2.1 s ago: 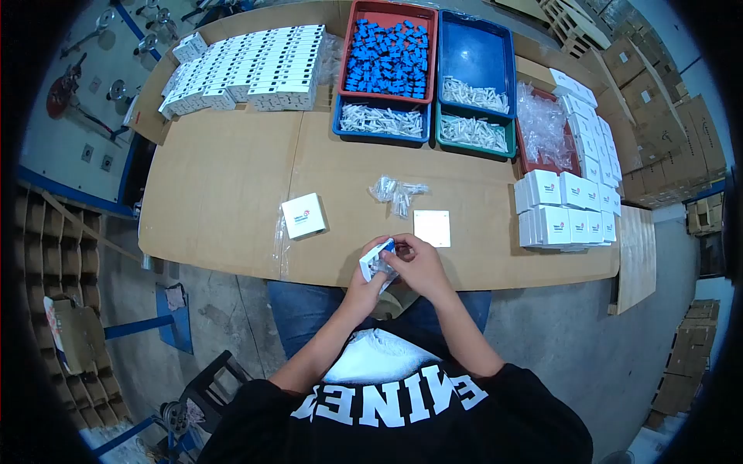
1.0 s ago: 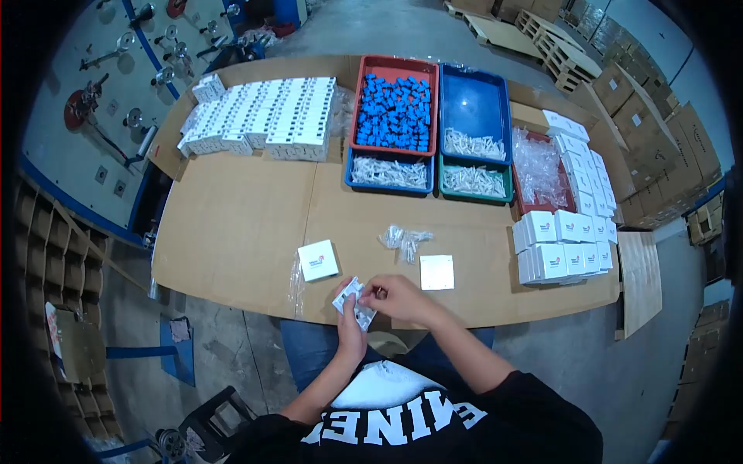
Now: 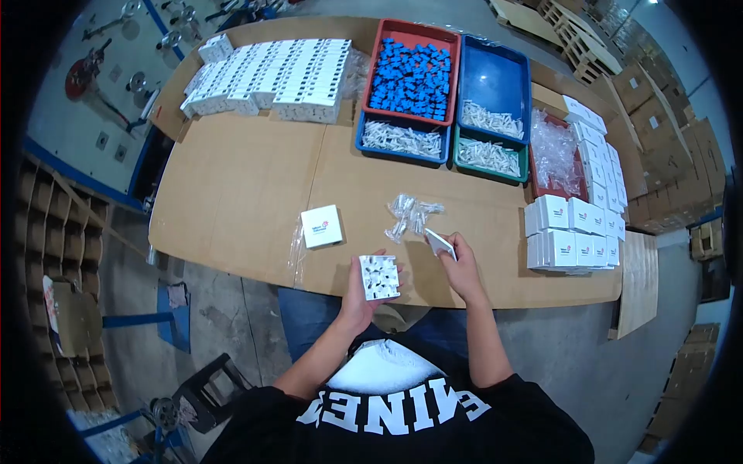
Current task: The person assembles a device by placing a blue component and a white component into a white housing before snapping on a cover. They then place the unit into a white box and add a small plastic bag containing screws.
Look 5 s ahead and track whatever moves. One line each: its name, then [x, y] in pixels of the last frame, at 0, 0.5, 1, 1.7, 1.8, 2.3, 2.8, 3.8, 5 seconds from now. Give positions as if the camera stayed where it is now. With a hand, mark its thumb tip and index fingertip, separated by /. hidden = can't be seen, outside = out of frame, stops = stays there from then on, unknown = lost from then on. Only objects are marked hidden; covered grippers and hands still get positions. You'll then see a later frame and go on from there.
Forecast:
white square device housing: [380, 277] [376, 273] [379, 276] [411, 294] [411, 292] [510, 214] [556, 205] hidden hidden
white square cover with logo: [440, 244] [390, 275] [390, 278] [410, 289] [412, 288] [513, 209] [559, 200] [560, 210] [560, 210]
white square device housing: [323, 232] [323, 232] [323, 232] [323, 232] [323, 232] [323, 232] [323, 232] [391, 269] [394, 278]
white square cover with logo: [322, 226] [322, 226] [322, 226] [322, 226] [322, 226] [322, 226] [322, 226] [403, 268] [412, 256]
left hand: [356, 258]/[385, 252] [368, 257]/[394, 259] [372, 261]/[395, 264] [413, 303]/[417, 297] [410, 291]/[417, 286] [387, 260]/[392, 247] [312, 261]/[290, 212] [423, 314]/[404, 253] [379, 260]/[406, 262]
right hand: [437, 252]/[445, 249] [378, 299]/[391, 250] [377, 305]/[384, 255] [412, 254]/[415, 261] [411, 262]/[418, 248] [505, 216]/[523, 189] [553, 203]/[567, 196] [414, 273]/[419, 247] [410, 276]/[413, 250]

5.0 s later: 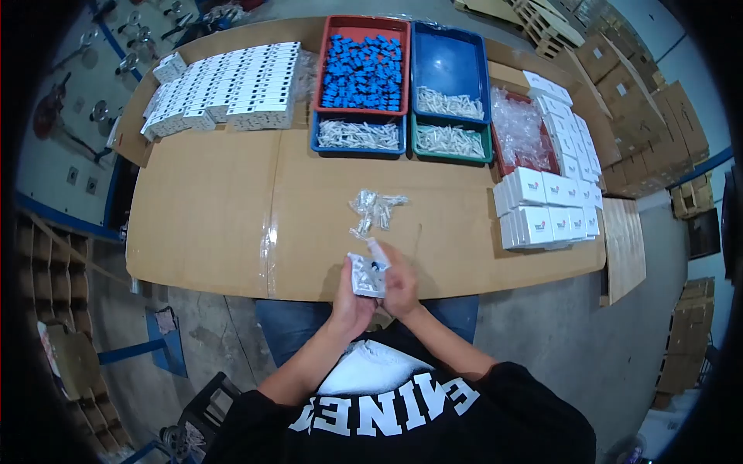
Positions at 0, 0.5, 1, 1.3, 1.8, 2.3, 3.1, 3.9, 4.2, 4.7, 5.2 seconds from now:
white square device housing: [367, 276] [361, 284] [354, 279] [355, 275] [351, 275] [301, 264] [336, 269] [336, 270] [352, 267] stops
white square cover with logo: [378, 252] [411, 237] [411, 238] [411, 238] [411, 238] [411, 238] [411, 238] [410, 242] [399, 251] [360, 271] [359, 270]
small blue component: [376, 266] [368, 267] [364, 262] [364, 256] [370, 258] [375, 260] hidden hidden hidden hidden hidden
left hand: [345, 260]/[373, 259] [364, 286]/[364, 257] [360, 291]/[359, 260] [361, 286]/[354, 255] [353, 292]/[349, 259] [307, 277]/[289, 243] [325, 262]/[335, 248] [314, 260]/[332, 246] [328, 254]/[355, 247] [333, 254]/[360, 253] [338, 260]/[355, 261]
right hand: [377, 274]/[378, 246] [420, 221]/[434, 216] [361, 271]/[364, 263] [359, 264]/[361, 253] [356, 264]/[354, 249] [368, 264]/[375, 269] [344, 280]/[346, 267] [420, 242]/[433, 238] [399, 254]/[396, 230] [351, 294]/[354, 251] [354, 296]/[351, 254]

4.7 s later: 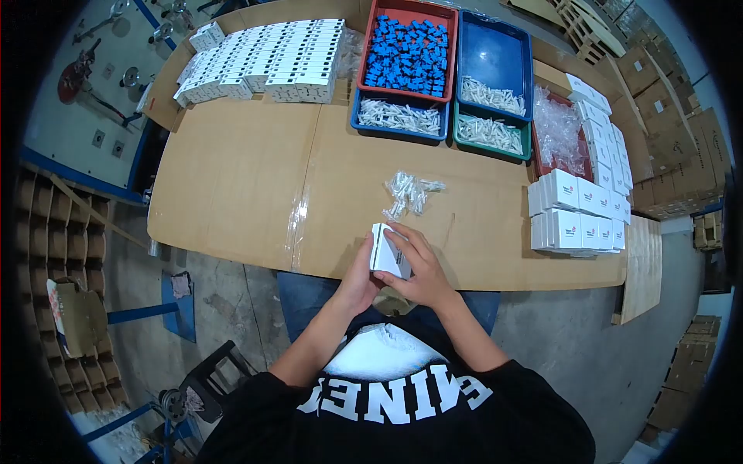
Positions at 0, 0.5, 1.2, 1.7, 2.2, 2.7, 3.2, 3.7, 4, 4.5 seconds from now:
white square device housing: [380, 249] [379, 250] [405, 267] [400, 266] [406, 266] [535, 224] [624, 207] hidden hidden hidden
white square cover with logo: [391, 253] [391, 252] [405, 265] [403, 261] [408, 262] [543, 223] [628, 203] hidden hidden hidden
small clear bag of white parts: hidden hidden hidden hidden hidden hidden hidden [441, 165] [427, 173] [480, 187]
left hand: [365, 233]/[392, 235] [370, 240]/[385, 243] [409, 281]/[408, 267] [390, 257]/[405, 260] [395, 252]/[419, 262] [424, 296]/[430, 296] [383, 318]/[382, 320] [404, 261]/[402, 265] [383, 208]/[377, 196] [380, 205]/[375, 195]
right hand: [379, 275]/[388, 232] [382, 277]/[384, 235] [423, 228]/[418, 240] [398, 286]/[403, 243] [415, 279]/[411, 256] [522, 243]/[548, 212] [614, 203]/[626, 204] [522, 182]/[520, 175] [434, 189]/[427, 172] [488, 185]/[481, 178]

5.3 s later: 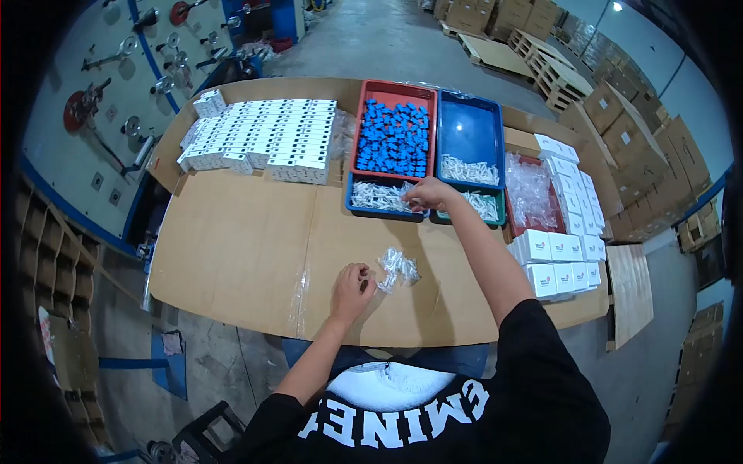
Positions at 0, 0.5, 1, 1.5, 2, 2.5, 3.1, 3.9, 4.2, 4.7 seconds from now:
small clear bag of white parts: [410, 197] [425, 179] hidden hidden hidden hidden hidden hidden hidden hidden
small clear bag of white parts: hidden [407, 267] [407, 267] [420, 266] [455, 247] [420, 207] [417, 193] [424, 193] [473, 185] hidden
right hand: [401, 198]/[408, 200] [427, 175]/[431, 183] [481, 222]/[480, 222] [430, 265]/[429, 263] [462, 239]/[452, 235] [409, 197]/[416, 203] [422, 189]/[422, 187] [429, 192]/[423, 187] [476, 182]/[477, 188] [425, 275]/[425, 267]

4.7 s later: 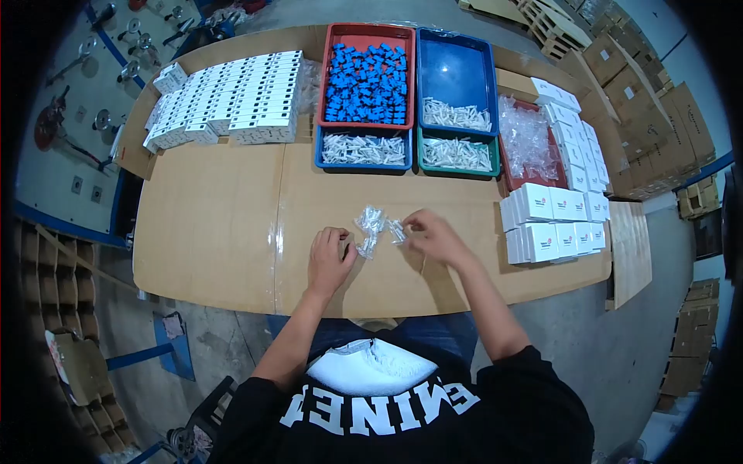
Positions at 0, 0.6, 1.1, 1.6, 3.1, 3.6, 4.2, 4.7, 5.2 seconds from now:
small clear bag of white parts: [397, 232] [436, 221] [447, 198] [464, 163] hidden hidden hidden hidden hidden
small clear bag of white parts: hidden [375, 220] [375, 220] [375, 220] [375, 220] [400, 212] [464, 172] [467, 153] [502, 128]
right hand: [408, 238]/[408, 229] [452, 213]/[447, 213] [465, 186]/[452, 184] [466, 136]/[465, 150] [411, 206]/[403, 193] [404, 214]/[402, 211] [464, 158]/[471, 165] [463, 149]/[472, 155] [503, 130]/[499, 136]

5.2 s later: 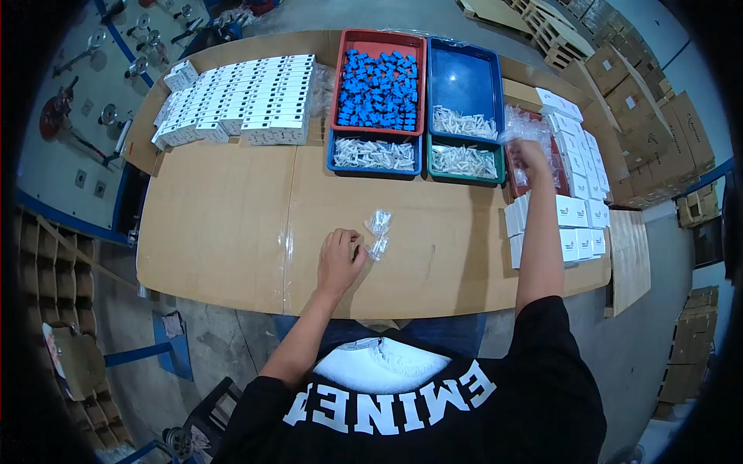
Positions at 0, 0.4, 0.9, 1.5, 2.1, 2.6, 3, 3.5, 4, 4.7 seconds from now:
small clear bag of white parts: [378, 247] [378, 247] [398, 245] [403, 190] [405, 169] [402, 153] [404, 148] [412, 147] [440, 154] hidden
right hand: [509, 139]/[505, 144] [397, 249]/[401, 237] [411, 233]/[409, 232] [411, 177]/[402, 176] [394, 153]/[414, 161] [403, 146]/[400, 146] [402, 137]/[408, 140] [420, 136]/[426, 141] [448, 146]/[444, 151] [391, 228]/[383, 214]

